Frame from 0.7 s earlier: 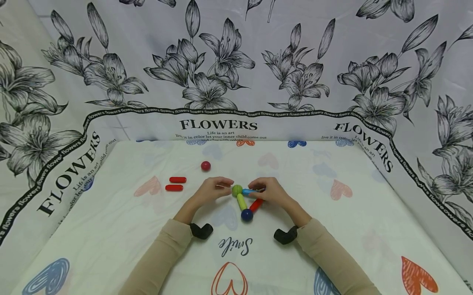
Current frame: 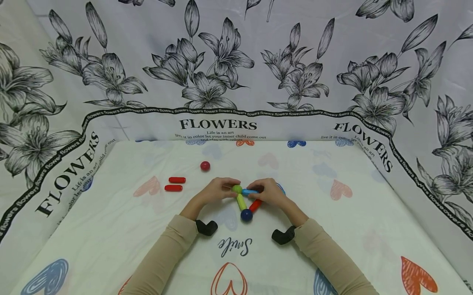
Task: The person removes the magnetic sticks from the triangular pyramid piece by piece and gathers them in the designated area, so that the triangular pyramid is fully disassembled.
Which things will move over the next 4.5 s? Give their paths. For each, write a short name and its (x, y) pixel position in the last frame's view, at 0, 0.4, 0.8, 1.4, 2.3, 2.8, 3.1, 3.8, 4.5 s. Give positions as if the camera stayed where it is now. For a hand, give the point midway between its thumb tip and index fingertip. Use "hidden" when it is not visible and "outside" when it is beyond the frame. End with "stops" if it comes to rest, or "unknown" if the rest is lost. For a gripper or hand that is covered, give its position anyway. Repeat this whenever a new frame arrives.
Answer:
red and blue magnetic stick-and-ball assembly: (256, 195) (256, 195) (256, 194) (257, 202) (274, 192) stops
right hand: (243, 194) (242, 194) (243, 192) (244, 189) (236, 195) (233, 199) stops

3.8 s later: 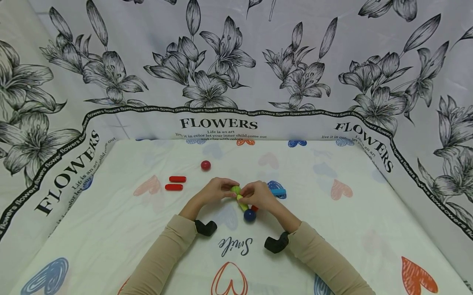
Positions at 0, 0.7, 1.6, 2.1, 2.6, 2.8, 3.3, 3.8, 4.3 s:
green magnetic ball: (236, 190) (234, 183) (211, 165) (196, 161) (193, 164) stops
left hand: (233, 191) (230, 183) (207, 165) (191, 159) (188, 161) (189, 161) (190, 162) (189, 161) (185, 160)
right hand: (234, 200) (233, 200) (232, 201) (232, 201) (232, 201) (233, 201) (239, 199) (245, 202) (245, 211)

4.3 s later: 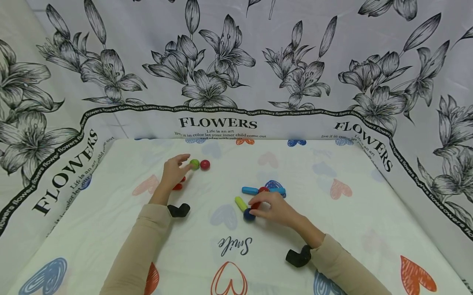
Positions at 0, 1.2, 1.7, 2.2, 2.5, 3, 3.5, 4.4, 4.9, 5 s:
lime green magnetic stick: (241, 204) (241, 204) (241, 204) (241, 204) (240, 205) (236, 205) (237, 205) (219, 194) (209, 193) (207, 193)
left hand: (185, 159) (222, 192) (236, 206) (238, 208) (238, 208) (233, 209) (234, 209) (218, 196) (207, 195) (205, 195)

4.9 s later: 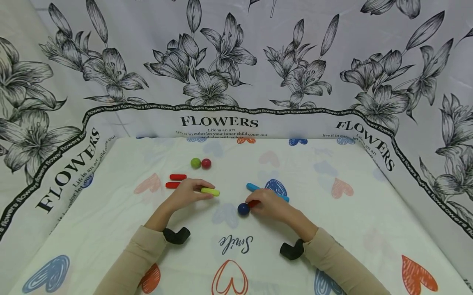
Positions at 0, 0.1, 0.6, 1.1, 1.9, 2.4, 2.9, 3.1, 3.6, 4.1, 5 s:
lime green magnetic stick: (211, 192) (208, 192) (194, 192) (182, 192) (171, 193) stops
left hand: (208, 194) (206, 194) (192, 195) (179, 195) (167, 195) (166, 196) (166, 196) (166, 195) (174, 192) (188, 194) (217, 202)

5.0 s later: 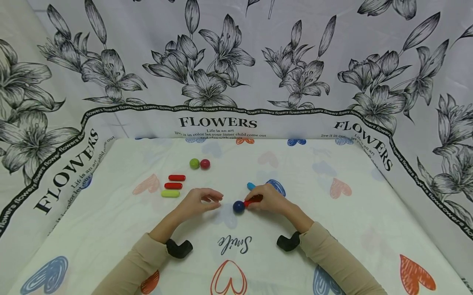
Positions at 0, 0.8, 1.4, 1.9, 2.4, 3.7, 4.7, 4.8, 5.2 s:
dark blue magnetic ball: (239, 207) (239, 206) (238, 206) (238, 206) (237, 208) (229, 207) (223, 200) (221, 198) (214, 190)
left hand: (216, 203) (235, 206) (237, 208) (237, 208) (236, 211) (227, 210) (219, 201) (219, 200) (212, 192)
right hand: (241, 206) (241, 206) (241, 206) (240, 206) (240, 208) (240, 209) (251, 195) (253, 195) (256, 199)

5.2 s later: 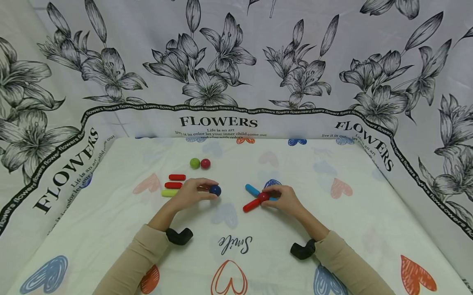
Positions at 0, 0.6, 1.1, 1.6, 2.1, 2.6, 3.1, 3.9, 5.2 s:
dark blue magnetic ball: (215, 190) (200, 178) (192, 170) (184, 164) stops
red and blue magnetic stick-and-ball assembly: (264, 197) (262, 198) (263, 198) (263, 198) (263, 198) (263, 198) (263, 199) (255, 204) (250, 209)
left hand: (212, 192) (196, 179) (187, 169) (179, 162) (177, 159) (179, 161) (178, 161) (176, 164) (207, 187)
right hand: (257, 199) (256, 201) (257, 201) (257, 201) (257, 201) (257, 201) (257, 201) (249, 207) (244, 212)

